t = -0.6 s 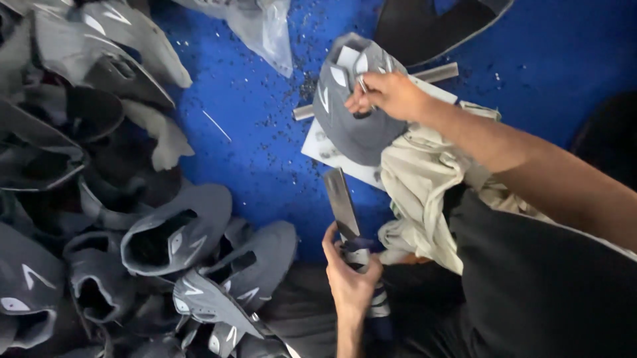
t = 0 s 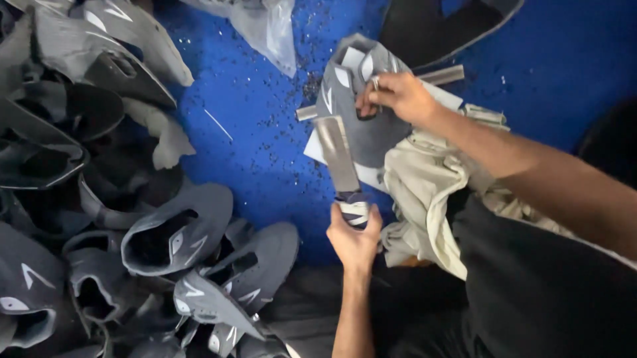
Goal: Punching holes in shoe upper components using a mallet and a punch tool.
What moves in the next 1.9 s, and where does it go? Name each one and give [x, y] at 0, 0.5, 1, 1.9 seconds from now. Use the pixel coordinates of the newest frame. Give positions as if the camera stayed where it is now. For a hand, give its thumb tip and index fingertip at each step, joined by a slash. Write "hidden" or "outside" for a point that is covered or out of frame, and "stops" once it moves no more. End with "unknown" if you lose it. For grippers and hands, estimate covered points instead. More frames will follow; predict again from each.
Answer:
flat metal bar mallet with taped handle: [343, 174] [318, 296] [276, 193] [357, 132]
thin metal punch tool: [375, 87] [368, 96] [365, 76] hidden
left hand: [378, 206]/[357, 202] [369, 235]/[341, 227] [355, 224]/[335, 224] [376, 186]/[354, 185]
right hand: [371, 99]/[365, 101] [366, 102]/[362, 103] [359, 73]/[355, 80] [367, 92]/[354, 86]

